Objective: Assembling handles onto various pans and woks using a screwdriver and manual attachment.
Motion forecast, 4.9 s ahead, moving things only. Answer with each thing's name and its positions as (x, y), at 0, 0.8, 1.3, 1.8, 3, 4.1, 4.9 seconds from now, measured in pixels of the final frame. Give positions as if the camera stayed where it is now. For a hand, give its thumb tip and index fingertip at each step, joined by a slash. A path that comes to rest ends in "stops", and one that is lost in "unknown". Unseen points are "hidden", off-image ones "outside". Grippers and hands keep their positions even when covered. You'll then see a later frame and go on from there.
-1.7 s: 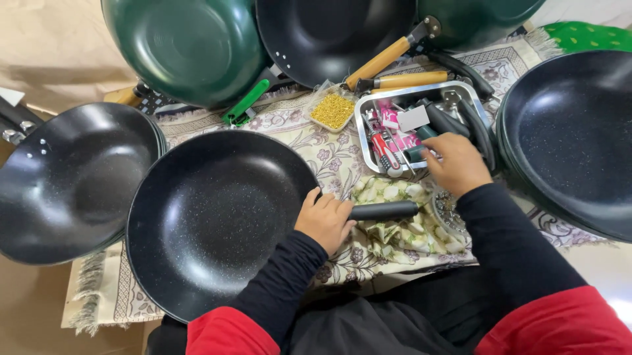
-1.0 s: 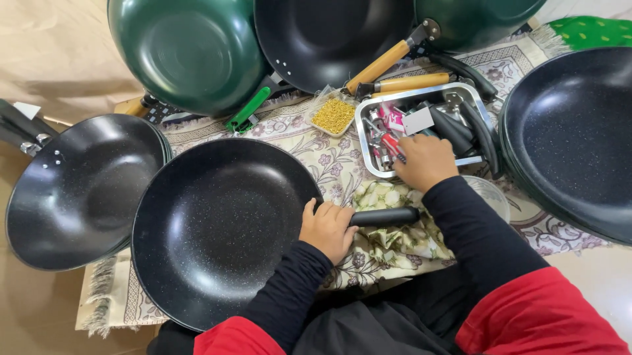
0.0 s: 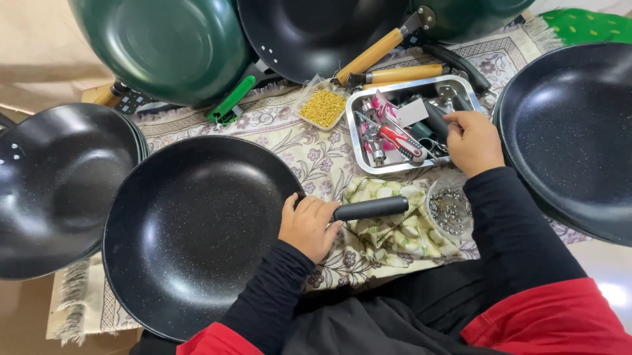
black speckled wok with black handle: (204, 237) (204, 236) (204, 237) (208, 234) (211, 229) (212, 224) (211, 224)
green handle end cap with long bolt and hanging loop: (421, 130) (421, 130) (412, 126) (419, 121) (525, 249) (445, 237) (441, 236)
loose black cylindrical handle grip: (437, 121) (432, 107) (429, 104) hidden (438, 121) stops
left hand: (342, 221)/(337, 204) (344, 226)/(340, 210) (345, 228)/(339, 211) (345, 229)/(340, 213) (340, 236)/(342, 218) (343, 239)/(344, 219) (340, 240)/(343, 224)
right hand: (453, 125)/(444, 118) (426, 128)/(426, 127) (409, 137)/(421, 131) (414, 135)/(431, 121) (524, 265)/(521, 237) (445, 254)/(436, 220) (440, 253)/(430, 226)

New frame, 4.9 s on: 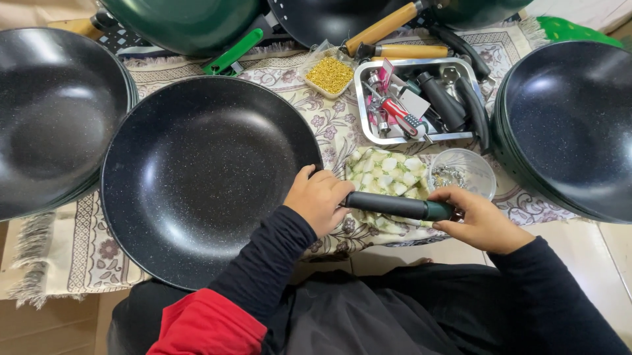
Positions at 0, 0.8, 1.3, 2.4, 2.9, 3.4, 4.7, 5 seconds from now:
black speckled wok with black handle: (212, 181) (212, 182) (212, 184) (218, 182) (223, 181) (226, 183) (227, 190) (227, 195)
green handle end cap with long bolt and hanging loop: (438, 211) (431, 215) (434, 210) (416, 147) (419, 147) (430, 153) (436, 169) (425, 173)
left hand: (345, 208)/(350, 192) (344, 211)/(348, 193) (344, 206)/(348, 189) (354, 168)/(348, 147) (418, 159)/(415, 141) (425, 164)/(424, 144) (432, 180)/(432, 158) (431, 183)/(432, 160)
right hand: (438, 225)/(429, 200) (436, 220)/(428, 204) (436, 221)/(435, 200) (422, 148)/(420, 136) (422, 144)/(420, 137) (457, 152)/(457, 137) (455, 177)/(459, 157) (447, 166)/(444, 169)

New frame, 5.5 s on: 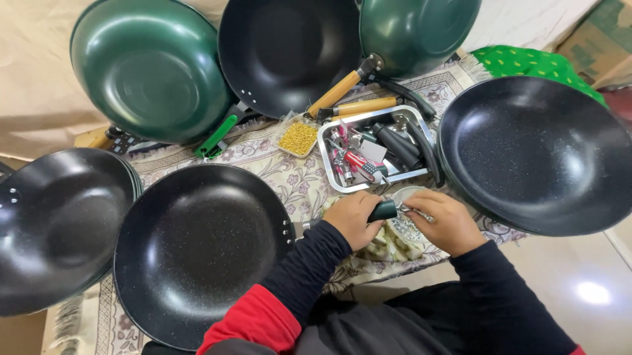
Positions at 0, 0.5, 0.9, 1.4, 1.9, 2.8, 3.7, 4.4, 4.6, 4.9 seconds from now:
left hand: (383, 220)/(381, 199) (383, 220)/(382, 198) (383, 221)/(381, 199) (384, 222)/(382, 201) (383, 222)/(380, 201) (347, 235)/(346, 214) (330, 235)/(322, 222) stops
right hand: (407, 211)/(404, 201) (409, 206)/(408, 195) (409, 200)/(410, 183) (407, 198)/(405, 193) (407, 204)/(404, 196) (407, 199)/(405, 215) (403, 195)/(400, 213) (402, 194)/(400, 211) stops

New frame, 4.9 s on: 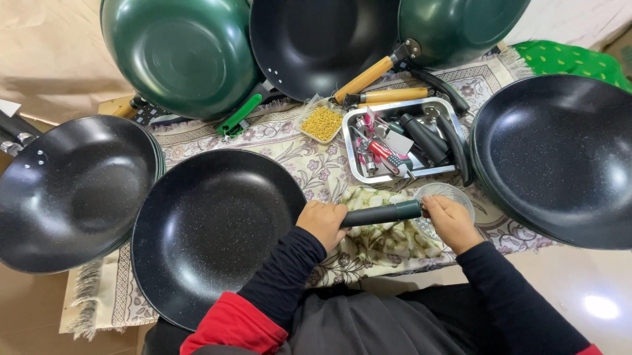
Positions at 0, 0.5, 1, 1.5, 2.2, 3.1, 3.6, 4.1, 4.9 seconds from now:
left hand: (349, 225)/(341, 217) (348, 225)/(341, 215) (348, 226)/(341, 215) (348, 225)/(342, 214) (349, 225)/(341, 214) (346, 228)/(342, 216) (348, 226)/(342, 214) (387, 233)/(388, 208) (401, 226)/(397, 210)

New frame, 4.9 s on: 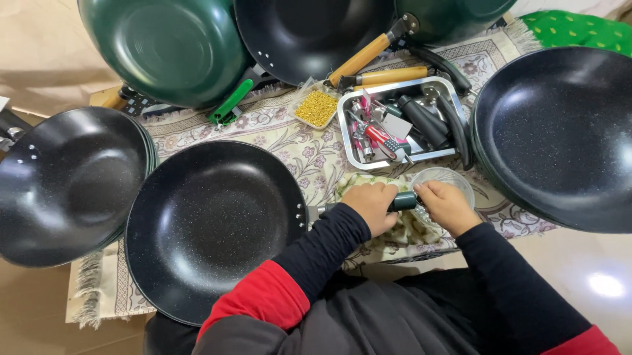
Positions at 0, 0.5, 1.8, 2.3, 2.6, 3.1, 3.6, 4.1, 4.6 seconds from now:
right hand: (420, 183)/(419, 197) (420, 181)/(420, 195) (424, 208)/(421, 192) (426, 205)/(425, 202) (427, 210)/(423, 200) (419, 209)/(413, 197) (420, 208)/(417, 198) (425, 215)/(421, 196) (424, 196)/(419, 193)

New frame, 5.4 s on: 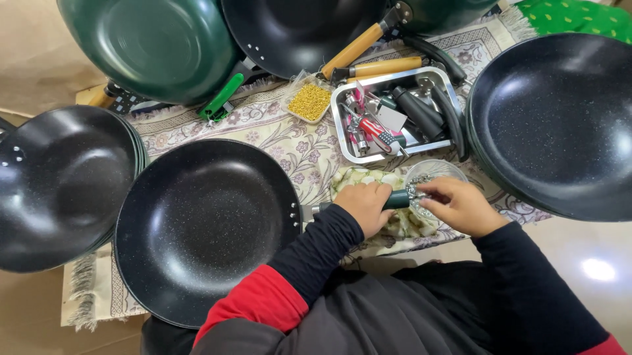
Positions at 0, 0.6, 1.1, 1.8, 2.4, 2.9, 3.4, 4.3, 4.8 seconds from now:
left hand: (391, 210)/(386, 192) (391, 210)/(386, 192) (391, 211)/(385, 193) (390, 211)/(385, 193) (388, 208)/(381, 191) (388, 208)/(382, 189) (390, 209)/(383, 193) (384, 211)/(378, 194) (357, 216)/(339, 205)

